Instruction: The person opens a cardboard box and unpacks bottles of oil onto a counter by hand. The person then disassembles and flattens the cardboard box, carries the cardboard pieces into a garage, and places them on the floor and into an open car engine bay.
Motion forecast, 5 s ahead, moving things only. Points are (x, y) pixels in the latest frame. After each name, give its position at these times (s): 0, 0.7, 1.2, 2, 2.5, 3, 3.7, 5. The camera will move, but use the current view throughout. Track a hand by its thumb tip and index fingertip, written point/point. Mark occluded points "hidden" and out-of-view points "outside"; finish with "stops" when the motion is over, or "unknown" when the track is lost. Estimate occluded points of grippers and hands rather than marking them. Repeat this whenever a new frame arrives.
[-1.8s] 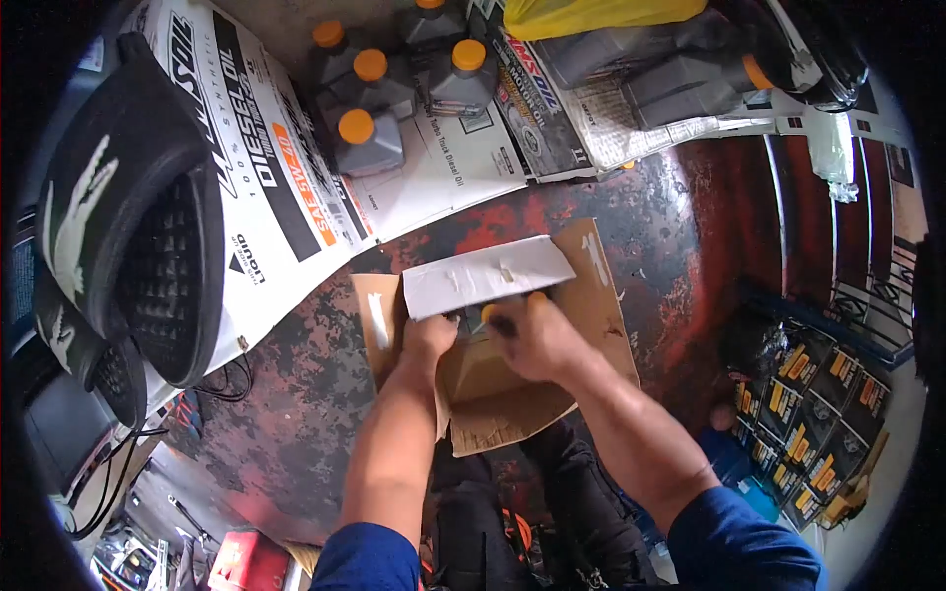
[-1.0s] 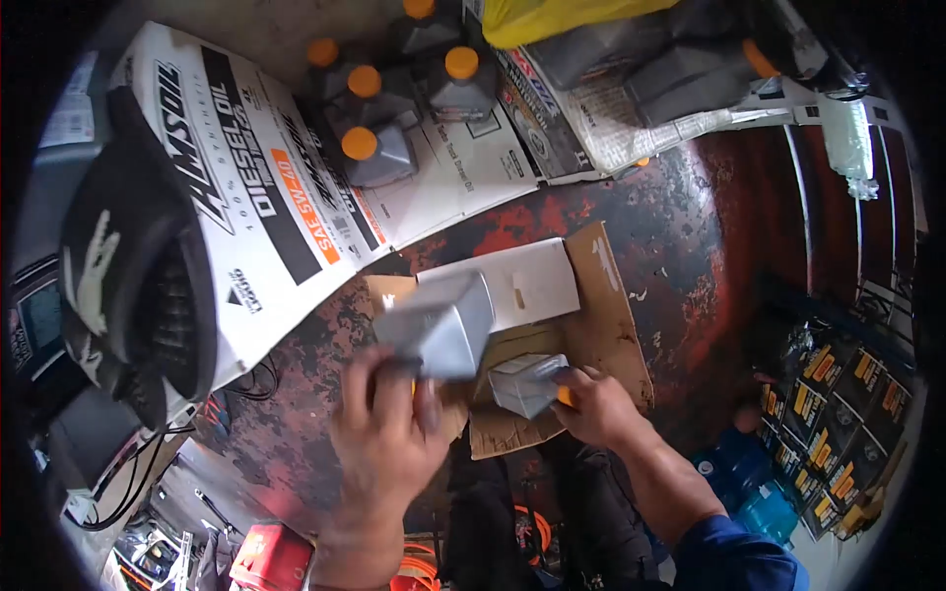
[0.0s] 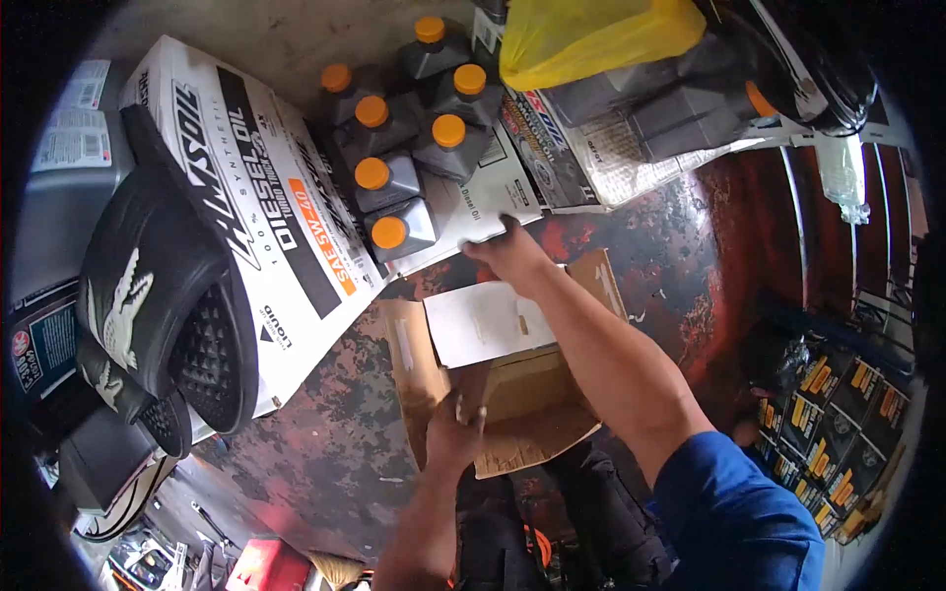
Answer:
gray oil bottle with orange cap: hidden hidden (462, 308) (469, 377) (473, 222) (474, 209) (457, 199) (457, 199)
gray oil bottle with orange cap: hidden hidden (536, 330) (522, 200) (513, 178) (522, 174) stops
gray oil bottle with orange cap: hidden hidden (500, 304) (500, 304) (500, 304) (500, 304) (500, 304) (451, 448)
gray oil bottle with orange cap: hidden hidden (546, 294) (546, 294) (546, 294) (546, 289) (546, 283) (589, 299)
left hand: (487, 410)/(466, 391) (488, 414)/(478, 402) (471, 316)/(441, 290) (457, 435)/(430, 414) (468, 244)/(437, 218) (469, 216)/(442, 184) (506, 363)/(495, 346) (459, 518)/(423, 509)
right hand: (464, 238)/(490, 214) (495, 241)/(495, 240) (538, 335)/(550, 316) (549, 219)/(553, 174) (530, 190)/(540, 146) (555, 272)/(552, 253) (551, 270)/(553, 254) (652, 347)/(672, 301)

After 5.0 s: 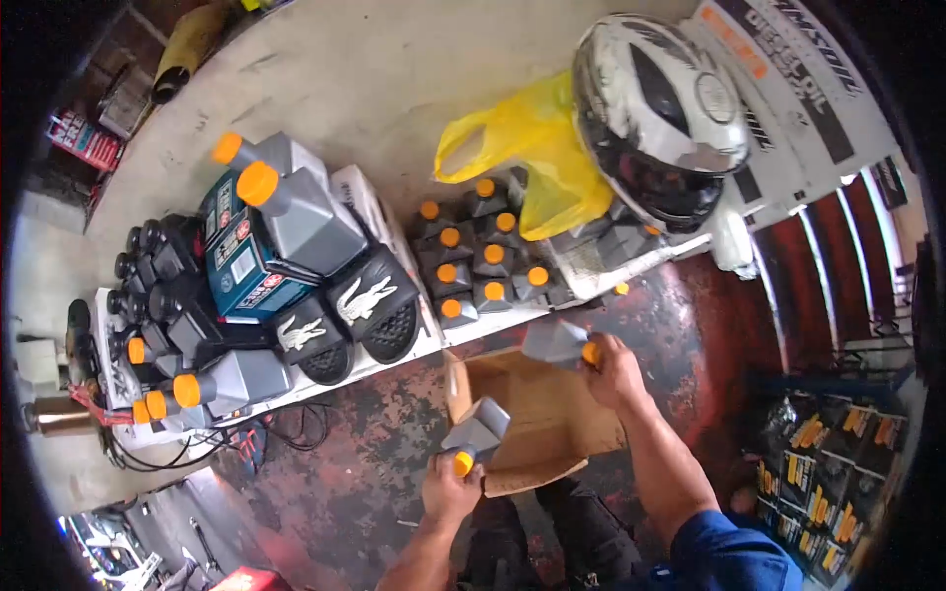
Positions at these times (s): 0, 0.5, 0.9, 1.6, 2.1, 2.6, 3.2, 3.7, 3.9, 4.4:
AMSOIL cardboard box: (532, 414) (532, 414) (532, 414) (532, 414) (524, 414) (478, 458) outside outside outside outside
gray oil bottle with orange cap: (477, 433) (456, 483) (401, 499) (180, 200) (170, 195) stops
gray oil bottle with orange cap: (559, 343) (586, 259) (596, 256) (596, 256) (596, 256) (596, 256) (596, 256) hidden hidden hidden
left hand: (478, 470)/(458, 458) (454, 514)/(436, 502) (396, 540)/(368, 523) (130, 194)/(117, 200) (332, 527)/(322, 518) (486, 588)/(470, 578) outside outside outside outside
right hand: (587, 360)/(595, 336) (602, 253)/(607, 217) (615, 327)/(637, 280) (595, 478)/(611, 458) (593, 437)/(604, 417) (541, 486)/(532, 477) outside outside outside (174, 585)/(151, 580)

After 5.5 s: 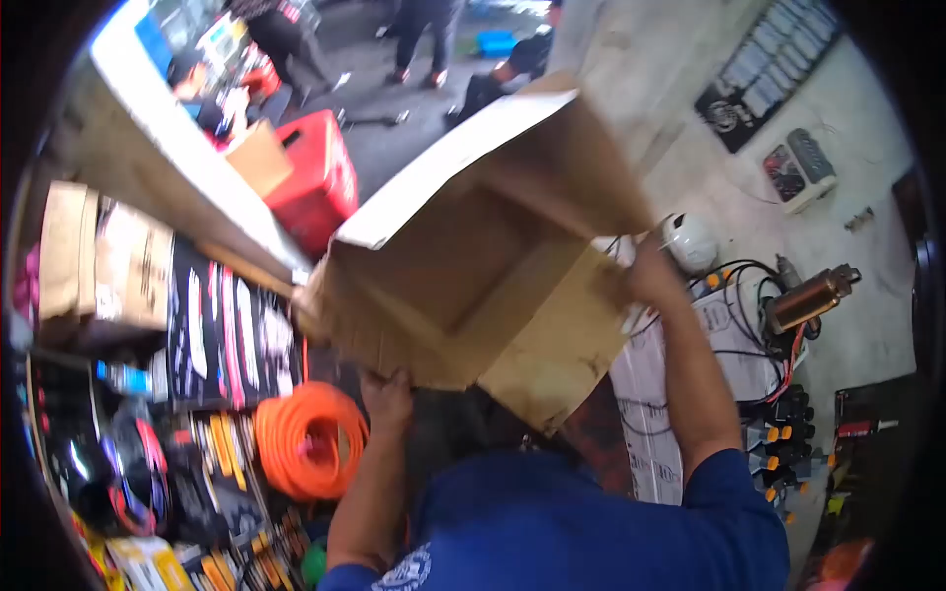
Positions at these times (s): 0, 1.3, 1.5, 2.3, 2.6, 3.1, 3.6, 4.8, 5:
AMSOIL cardboard box: (480, 259) (444, 174) (423, 166) (422, 68) (410, 54) (376, 58) (377, 36) (432, 25) (465, 18)
left hand: (400, 367)/(372, 340) (381, 163)/(387, 162) (366, 154)/(372, 156) (317, 69)/(317, 81) (308, 74)/(304, 89) (363, 85)/(367, 61) (365, 54)/(373, 39) (407, 24)/(412, 24) (439, 14)/(445, 15)
right hand: (610, 278)/(625, 242) (400, 167)/(406, 159) (379, 161)/(380, 150) (422, 41)/(440, 36) (413, 28)/(429, 19) (385, 20)/(395, 16) (387, 1)/outside (415, 18)/(418, 21) (445, 10)/(448, 13)

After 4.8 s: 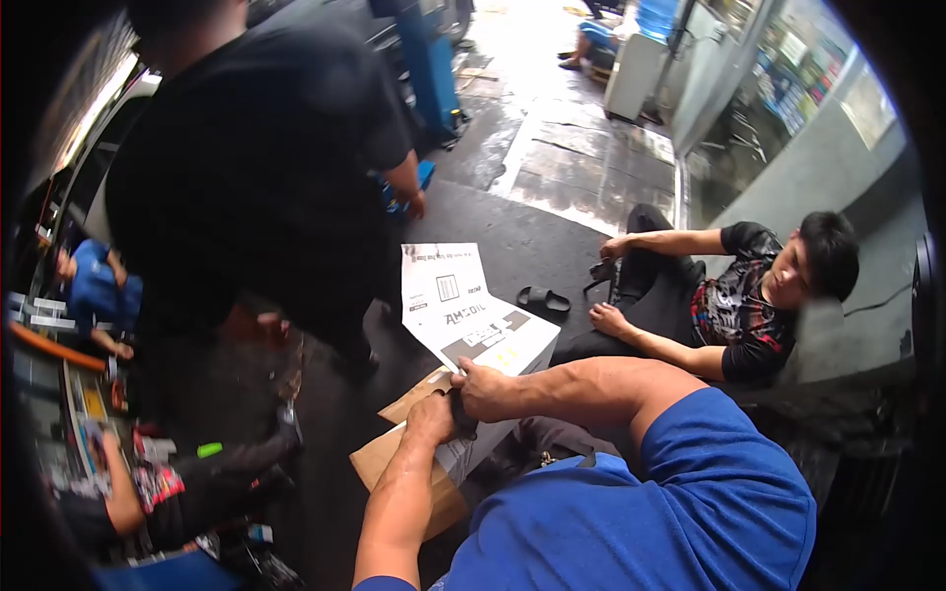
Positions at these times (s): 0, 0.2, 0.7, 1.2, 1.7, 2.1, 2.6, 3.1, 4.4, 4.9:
AMSOIL cardboard box: (466, 347) (501, 264) (563, 128) (525, 78) (565, 47) (565, 22) (544, 8) outside (534, 38) (536, 50)
left hand: (465, 422)/(451, 398) (499, 344)/(489, 321) (546, 156)/(536, 152) (527, 80)/(522, 74) (519, 31)/(513, 22) (561, 41)/(559, 46) (519, 19)/(512, 22) outside (506, 65)/(503, 67) (499, 103)/(498, 108)
right hand: (481, 408)/(483, 400) (505, 324)/(501, 317) (562, 175)/(563, 178) (569, 98)/(570, 101) (613, 50)/(615, 51) (599, 24)/(600, 25) (567, 2)/(567, 1) outside (547, 31)/(548, 32) (546, 35)/(546, 36)

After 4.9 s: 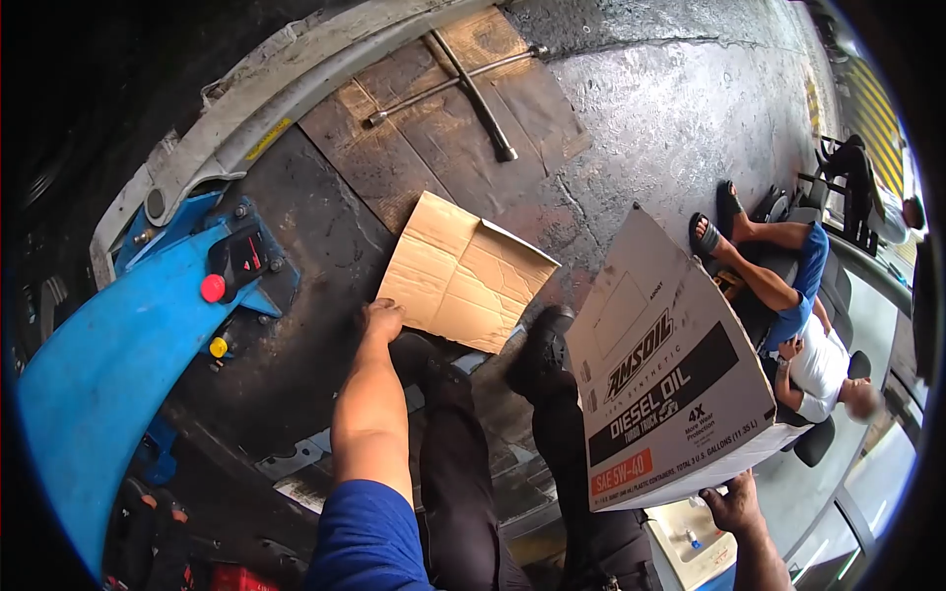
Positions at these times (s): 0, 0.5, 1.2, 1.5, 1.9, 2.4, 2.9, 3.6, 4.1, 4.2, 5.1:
AMSOIL cardboard box: (673, 377) (698, 390) (740, 472) (729, 486) outside outside outside hidden (116, 544) (105, 530) hidden
torn brown cardboard piece: (463, 275) (437, 312) (326, 442) (320, 514) (377, 543) (355, 553) (245, 571) (158, 559) (116, 543) (102, 530) hidden
left hand: (404, 304)/(394, 301) (419, 407)/(414, 369) outside outside outside outside outside outside unknown
right hand: (703, 491)/(707, 473) (708, 508)/(715, 487) (741, 505)/(768, 458) (742, 502)/(786, 439) outside outside outside unknown

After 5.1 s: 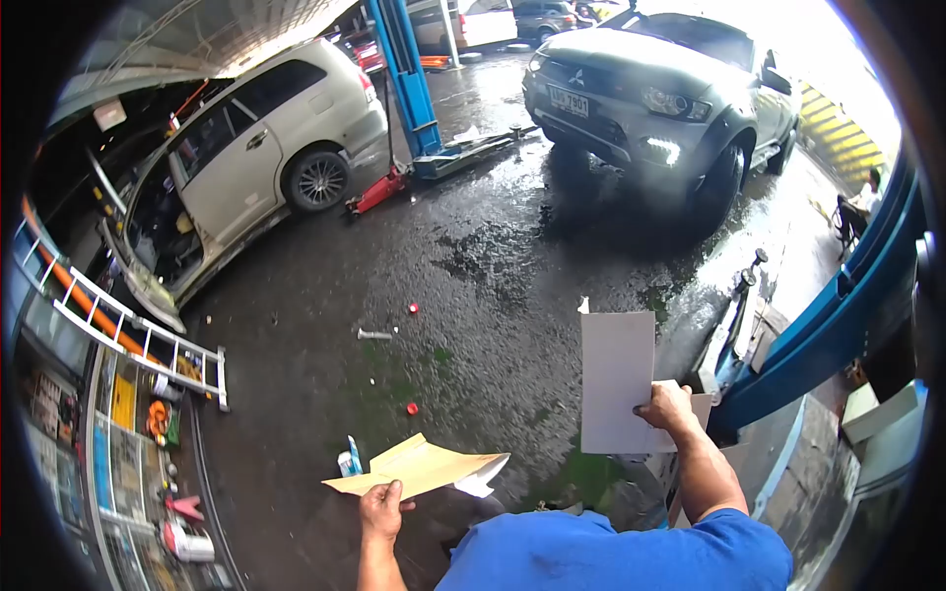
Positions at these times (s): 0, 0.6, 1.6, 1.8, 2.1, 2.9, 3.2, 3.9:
AMSOIL cardboard box: (624, 384) (556, 257) (532, 140) (534, 119) (527, 84) (503, 62) (494, 69) (455, 69)
torn brown cardboard piece: (418, 468) (406, 226) (463, 113) (472, 109) (467, 90) (458, 71) (458, 70) (428, 69)
left hand: (396, 478)/(403, 485) (397, 237)/(399, 241) (452, 121)/(453, 122) (468, 110)/(468, 113) (464, 92)/(463, 94) (459, 74)/(459, 75) (458, 69)/(458, 72) (435, 70)/(435, 71)
right hand: (637, 408)/(647, 393) (559, 270)/(577, 270) (530, 142)/(541, 143) (533, 120)/(542, 121) (528, 86)/(534, 85) (507, 64)/(509, 62) (498, 70)/(501, 69) (459, 68)/(461, 68)

